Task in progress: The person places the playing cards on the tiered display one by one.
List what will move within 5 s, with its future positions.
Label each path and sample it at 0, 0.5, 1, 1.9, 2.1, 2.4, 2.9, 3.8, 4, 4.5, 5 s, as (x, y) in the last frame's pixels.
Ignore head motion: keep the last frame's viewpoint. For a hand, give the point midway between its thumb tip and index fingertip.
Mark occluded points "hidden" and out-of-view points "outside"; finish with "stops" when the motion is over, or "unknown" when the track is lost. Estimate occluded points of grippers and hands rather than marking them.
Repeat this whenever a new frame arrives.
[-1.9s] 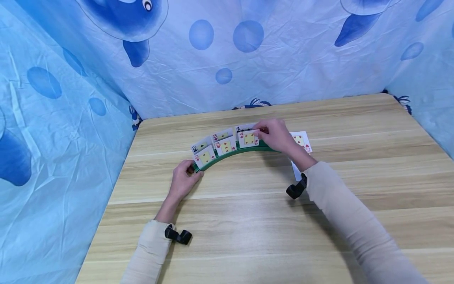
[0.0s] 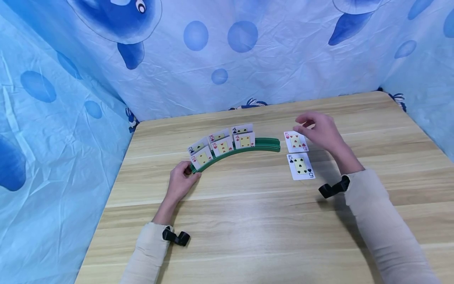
right hand: (293, 124) (296, 134) (293, 141) (289, 144) (289, 144) (289, 144) (288, 140) (292, 134) (294, 133) (302, 134) (304, 137)

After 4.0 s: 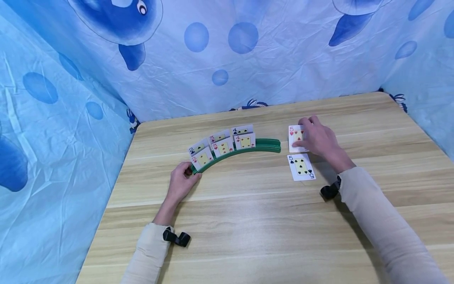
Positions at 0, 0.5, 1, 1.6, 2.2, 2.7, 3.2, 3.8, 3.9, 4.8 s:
five of hearts playing card: (299, 138) (302, 140) (302, 141) (287, 128) (271, 127) (266, 130) stops
right hand: (294, 134) (303, 135) (304, 137) (291, 123) (272, 121) (267, 125) (268, 126) (275, 128) (277, 128) (299, 149)

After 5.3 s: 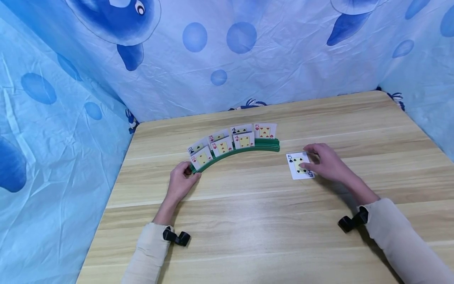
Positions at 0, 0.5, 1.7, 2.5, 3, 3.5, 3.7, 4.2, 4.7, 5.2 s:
right hand: (301, 158) (299, 166) (293, 172) (293, 172) (294, 173) (294, 166) (294, 164) (296, 164) (301, 160) (307, 155)

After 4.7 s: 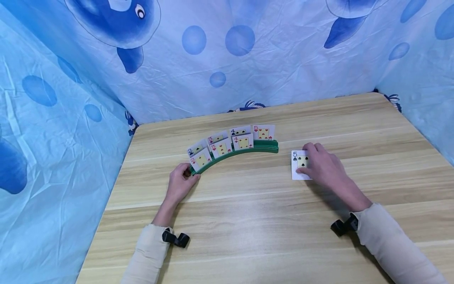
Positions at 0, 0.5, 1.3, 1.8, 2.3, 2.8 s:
black five playing card: (303, 165) (302, 163) (286, 145) (273, 139) (268, 139) hidden
right hand: (299, 161) (305, 156) (291, 140) (278, 133) (271, 133) unknown

